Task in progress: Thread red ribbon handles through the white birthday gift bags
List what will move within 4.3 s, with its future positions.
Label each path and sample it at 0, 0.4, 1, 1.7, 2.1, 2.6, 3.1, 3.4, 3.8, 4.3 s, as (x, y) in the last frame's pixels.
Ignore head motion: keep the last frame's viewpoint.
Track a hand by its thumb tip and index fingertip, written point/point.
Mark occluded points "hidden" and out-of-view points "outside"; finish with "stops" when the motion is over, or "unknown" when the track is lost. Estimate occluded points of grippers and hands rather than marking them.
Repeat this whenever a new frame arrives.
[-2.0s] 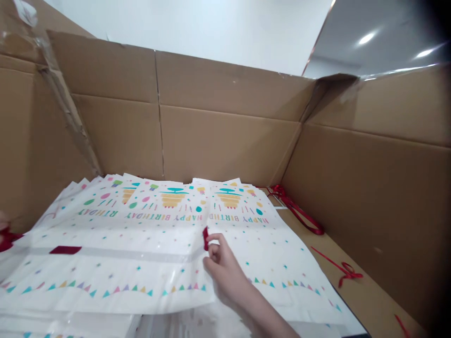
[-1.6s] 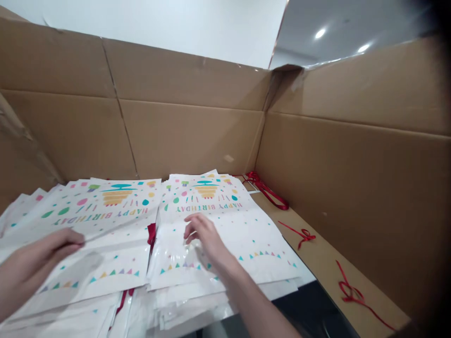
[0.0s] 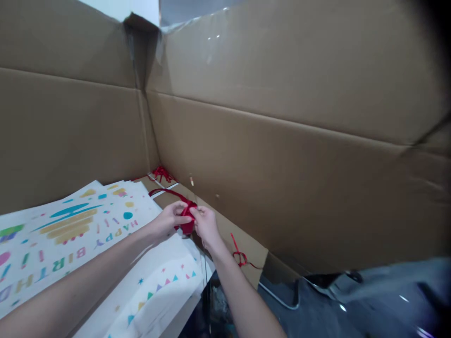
thin metal threading rod: (203, 246) (205, 224) (296, 146) (175, 207) (164, 216) (171, 208) (164, 226) outside outside outside
bundle of red ribbons: (183, 212) (180, 212) (137, 187) (120, 197) stops
single red ribbon: hidden hidden (241, 165) (19, 244) outside outside outside outside outside outside
left hand: (194, 219)/(189, 209) (186, 206)/(187, 199) (128, 161)/(125, 156) unknown
right hand: (189, 205)/(191, 211) (188, 198)/(195, 205) (262, 152)/(267, 159) (132, 229)/(148, 224) (136, 233)/(146, 235) (153, 221)/(163, 222) (142, 224)/(145, 221) outside outside outside

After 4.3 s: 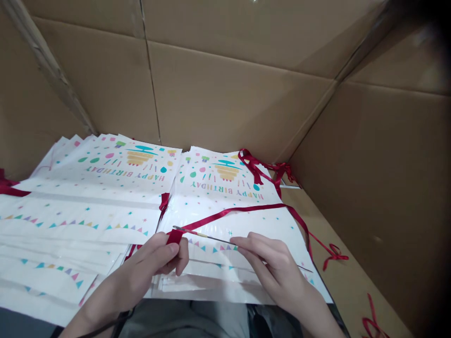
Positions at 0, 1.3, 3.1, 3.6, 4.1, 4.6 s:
white birthday gift bag: (229, 208) (229, 208) (224, 209) (205, 199) (187, 190) (222, 208)
thin metal threading rod: (236, 245) (239, 250) hidden outside (383, 296) (301, 318)
single red ribbon: (243, 209) (250, 208) hidden (415, 323) (349, 303) (344, 321)
left hand: (177, 242)/(173, 273) (180, 240)/(190, 224) (186, 203)/(178, 194) unknown
right hand: (243, 249)/(230, 245) (251, 257)/(235, 252) unknown

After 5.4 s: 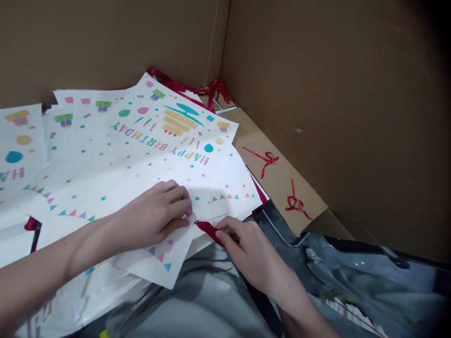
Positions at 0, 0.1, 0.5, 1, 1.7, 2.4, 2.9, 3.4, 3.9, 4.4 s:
white birthday gift bag: (151, 169) (152, 168) (141, 158) (140, 153) (145, 152) (146, 151) (146, 151) (144, 153) (127, 159) (114, 164)
thin metal threading rod: (236, 240) (236, 239) (234, 216) (226, 208) (224, 207) (222, 207) (221, 207) (211, 207) (198, 205) (172, 204)
single red ribbon: (210, 231) (209, 229) (213, 211) (202, 203) (202, 203) (200, 202) (199, 202) (196, 206) (200, 217) (196, 227)
left hand: (187, 219)/(188, 218) (188, 219)/(190, 218) (185, 196)/(182, 201) (172, 195)/(179, 202) (183, 197)/(177, 204) (179, 195)/(185, 200) (182, 193)/(183, 200) (175, 197)/(183, 197) (165, 207)/(176, 190) (155, 210)/(169, 188)
right hand: (219, 231)/(212, 236) (220, 231)/(212, 237) (222, 212)/(217, 219) (214, 204)/(210, 213) (214, 201)/(209, 212) (212, 201)/(207, 210) (210, 203)/(207, 209) (210, 205)/(202, 202) (204, 203)/(203, 204) (199, 205)/(195, 206)

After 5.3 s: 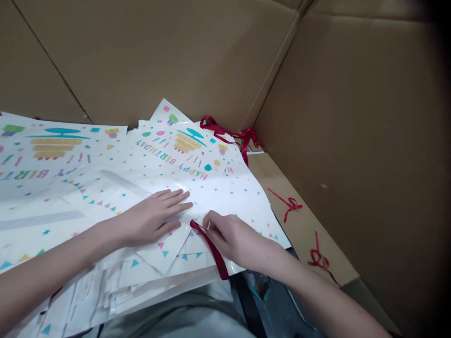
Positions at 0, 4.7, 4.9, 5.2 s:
white birthday gift bag: (161, 180) (76, 167) (132, 187) (137, 195)
thin metal threading rod: (173, 211) hidden (165, 154) (220, 218)
single red ribbon: (214, 250) outside (161, 214) (186, 232)
right hand: (220, 234)/(215, 239) (241, 106)/(231, 101) (219, 190)/(213, 194) (231, 180)/(220, 184)

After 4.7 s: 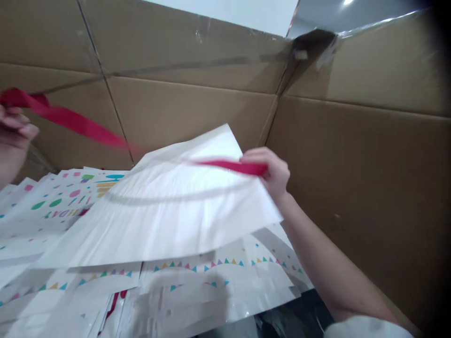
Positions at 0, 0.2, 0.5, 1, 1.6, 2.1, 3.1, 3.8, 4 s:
white birthday gift bag: (176, 202) (178, 216) (181, 221) (181, 221) (157, 211) (161, 213) stops
thin metal threading rod: hidden (198, 191) (243, 243) (257, 244) (338, 193) (291, 231) (294, 235) stops
single red ribbon: (127, 146) (197, 238) (216, 255) (228, 269) (283, 212) (250, 236) (252, 239) stops
right hand: (249, 165)/(244, 163) (239, 218)/(234, 222) (248, 210)/(239, 214) (219, 225)/(215, 214) (306, 176)/(310, 178) (236, 231)/(238, 237) stops

